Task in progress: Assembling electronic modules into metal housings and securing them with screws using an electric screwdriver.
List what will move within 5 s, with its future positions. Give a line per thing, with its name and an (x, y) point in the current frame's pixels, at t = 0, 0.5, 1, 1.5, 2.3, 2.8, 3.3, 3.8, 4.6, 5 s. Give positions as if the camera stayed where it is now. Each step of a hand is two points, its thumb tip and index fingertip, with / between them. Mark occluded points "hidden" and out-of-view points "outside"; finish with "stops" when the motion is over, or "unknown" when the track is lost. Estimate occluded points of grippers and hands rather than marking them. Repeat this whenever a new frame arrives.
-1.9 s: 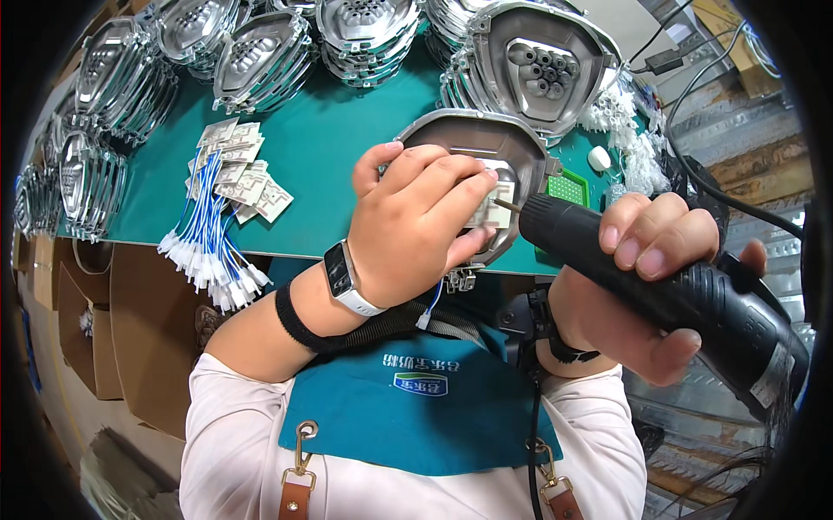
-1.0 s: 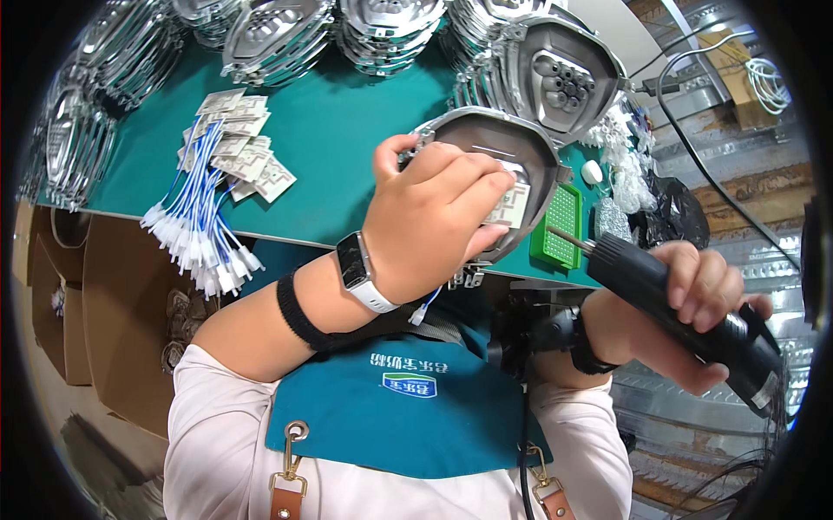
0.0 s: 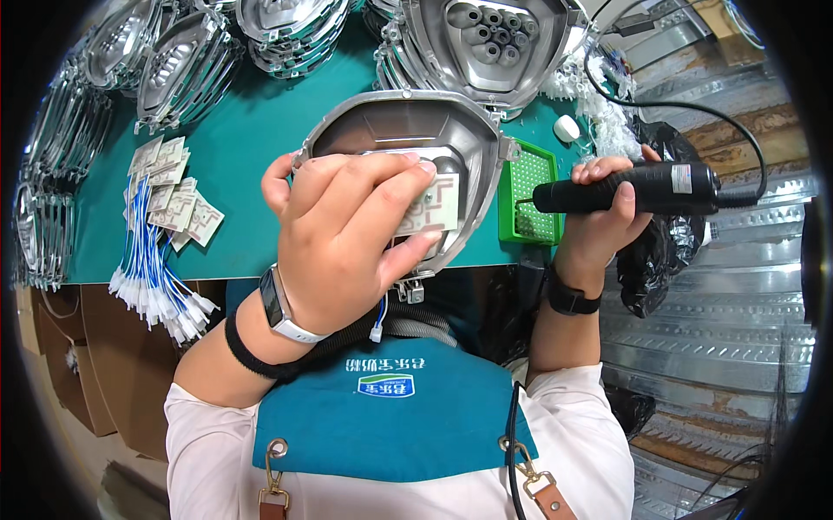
black electric screwdriver: (627, 191) (624, 190) (678, 257) (626, 344) (611, 334) (605, 374) (707, 377) (681, 299) (633, 228) (646, 242)
silver metal housing: (409, 174) (407, 176) (418, 178) (413, 177) (411, 177) (412, 173) (419, 184) (456, 170) (180, 374) (171, 395)
white circuit module with blue wire: (428, 205) (426, 206) (426, 206) (430, 207) (430, 207) (431, 202) (425, 203) (421, 163) (155, 380) hidden
left hand: (413, 231)/(422, 176) (412, 232)/(421, 175) (398, 233)/(406, 171) (407, 236)/(411, 179) (412, 239)/(413, 180) (414, 236)/(412, 184) (418, 239)/(422, 182) (412, 199)/(398, 116) (118, 380)/(136, 356) (144, 383)/(149, 386)
right hand: (625, 180)/(646, 143) (618, 170)/(649, 162) (716, 276)/(727, 219) (661, 501)/(799, 334) (643, 504)/(793, 328) outside/(792, 347) (718, 463)/(788, 362) (712, 331)/(729, 260) (666, 242)/(669, 200) (665, 250)/(678, 204)

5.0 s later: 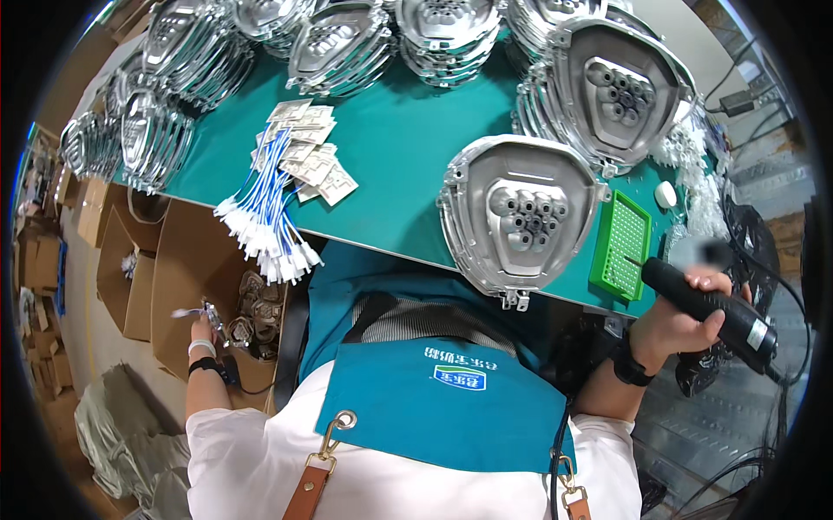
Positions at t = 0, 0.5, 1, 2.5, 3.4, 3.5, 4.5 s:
black electric screwdriver: (709, 309) (707, 295) (724, 290) (706, 237) (725, 355) (727, 362) (713, 369)
bunch of wired circuit modules: (280, 185) (280, 185) (280, 185) (363, 194) (353, 176) stops
left hand: (201, 307)/(205, 312) (269, 173)/(285, 141) (271, 119)/(273, 99) (352, 223)/(354, 144) (370, 112)/(383, 93) (367, 108)/(379, 91) (537, 240)/(558, 202)
right hand: (723, 318)/(744, 281) (717, 296)/(739, 259) (730, 287)/(750, 250) (687, 241)/(703, 190) (748, 385)/(777, 320) (742, 411)/(778, 340) unknown

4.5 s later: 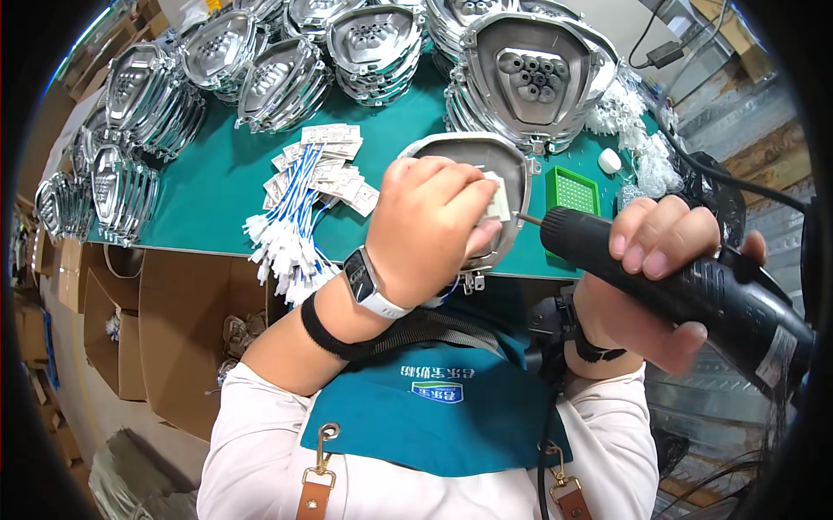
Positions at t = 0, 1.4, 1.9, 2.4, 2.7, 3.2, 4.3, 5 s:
black electric screwdriver: (670, 286) (626, 185) (705, 259) (656, 196) (648, 183) (701, 250) (583, 205) (699, 323)
silver metal housing: (471, 195) (466, 195) (467, 201) (467, 197) (467, 196) (473, 199) hidden (492, 192)
left hand: (485, 225)/(495, 186) (488, 229)/(491, 183) (487, 232)/(489, 189) (482, 233)/(489, 189) (481, 230)/(490, 188) (468, 240)/(473, 188) unknown
right hand: (692, 388)/(771, 225) (640, 223)/(639, 67) (762, 321)/(780, 236) (661, 181)/(676, 161) (646, 172)/(659, 143) (752, 283)/(757, 208) (593, 317)/(639, 111) (732, 380)/(761, 299)

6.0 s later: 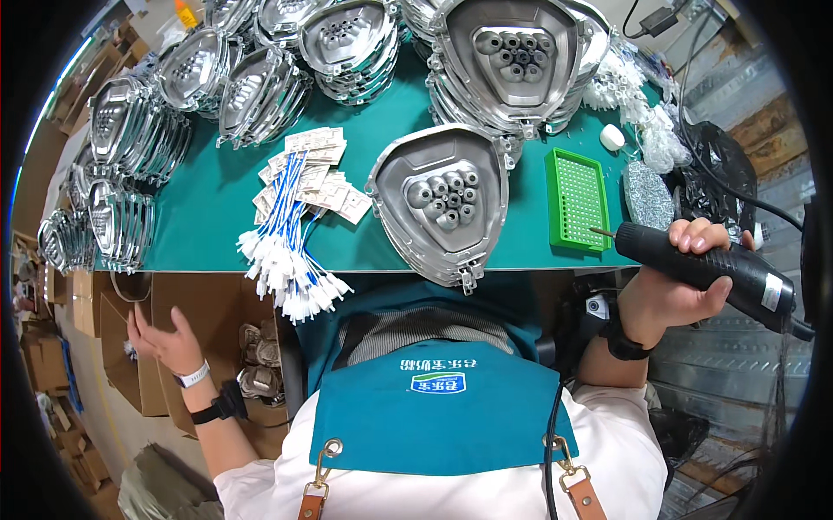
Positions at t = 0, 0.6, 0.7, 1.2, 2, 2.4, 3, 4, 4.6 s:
black electric screwdriver: (703, 266) (690, 193) (676, 178) (649, 151) (714, 271) (708, 298) (662, 258) (602, 222) (694, 205)
silver metal housing: (440, 201) (439, 189) (442, 184) (441, 202) (447, 209) (447, 209) (454, 207) (448, 205) (446, 207)
white circuit module with blue wire: hidden hidden hidden hidden (322, 139) (274, 109) (459, 214) stops
left hand: (169, 304)/(136, 302) (460, 269)/(496, 236) (458, 267)/(490, 244) (446, 298)/(479, 276) (326, 148)/(323, 127) (271, 132)/(262, 85) (451, 239)/(453, 193) (453, 234)/(451, 195) (446, 237)/(446, 197)
right hand: (732, 290)/(742, 227) (693, 182)/(706, 152) (671, 165)/(686, 139) (628, 147)/(643, 111) (750, 308)/(763, 214) (733, 370)/(780, 250) (675, 346)/(728, 141) (557, 279)/(601, 73) (710, 194)/(727, 165)

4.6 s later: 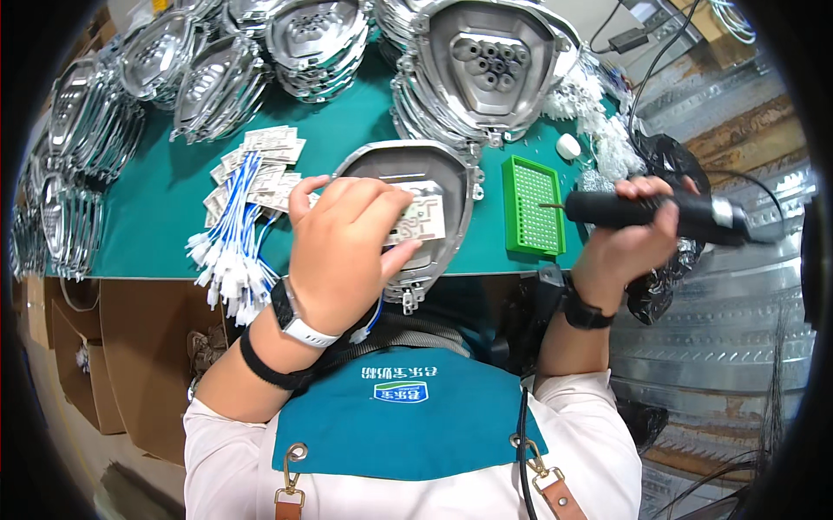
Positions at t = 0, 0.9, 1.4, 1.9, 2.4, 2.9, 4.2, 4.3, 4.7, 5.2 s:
black electric screwdriver: (655, 214) (607, 161) (675, 251) (628, 288) (581, 233) (551, 251) (656, 225) (642, 203) (620, 168) (610, 157)
silver metal housing: (406, 213) (403, 210) (402, 210) (402, 210) (405, 213) (402, 206) (107, 315) (126, 358) (190, 406) hidden
left hand: (405, 244)/(409, 203) (405, 245)/(409, 204) (410, 279)/(415, 217) (420, 304)/(426, 288) (396, 252)/(394, 194) (396, 246)/(394, 197) (123, 289)/(146, 275) (125, 339)/(140, 329) (173, 389)/(180, 402) (206, 348)/(204, 330)
right hand: (672, 206)/(688, 179) (595, 145)/(618, 131) (722, 270)/(723, 215) (707, 328)/(710, 198) (622, 296)/(657, 130) (506, 303)/(588, 119) (673, 220)/(681, 189) (647, 192)/(664, 168) (614, 152)/(638, 139) (593, 142)/(618, 131)

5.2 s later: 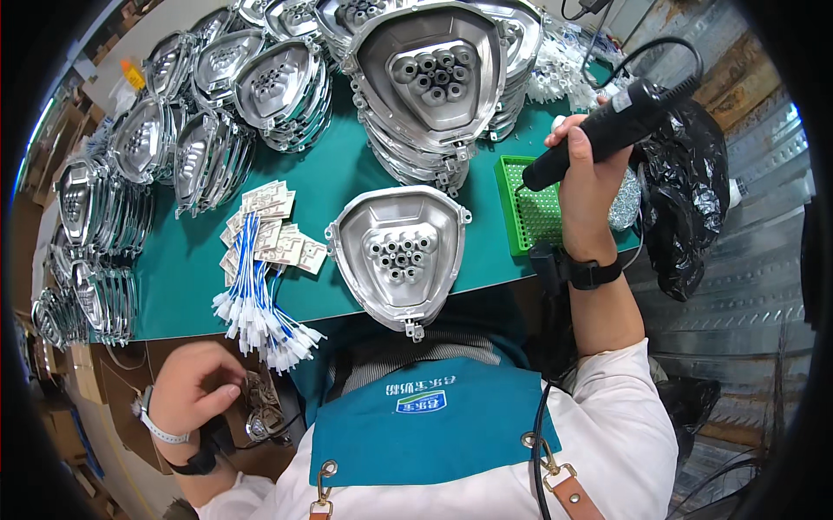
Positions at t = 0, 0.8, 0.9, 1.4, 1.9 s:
black electric screwdriver: (596, 135) (658, 201) (682, 249) (645, 201) (674, 251)
left hand: (238, 392)/(235, 376) (268, 209)/(264, 192) (269, 191)/(262, 176) (263, 287)/(259, 255) (478, 312)/(466, 302)
right hand: (573, 124)/(599, 104) (697, 209)/(707, 145) (731, 291)/(736, 193) (653, 193)/(661, 136) (742, 252)/(707, 158)

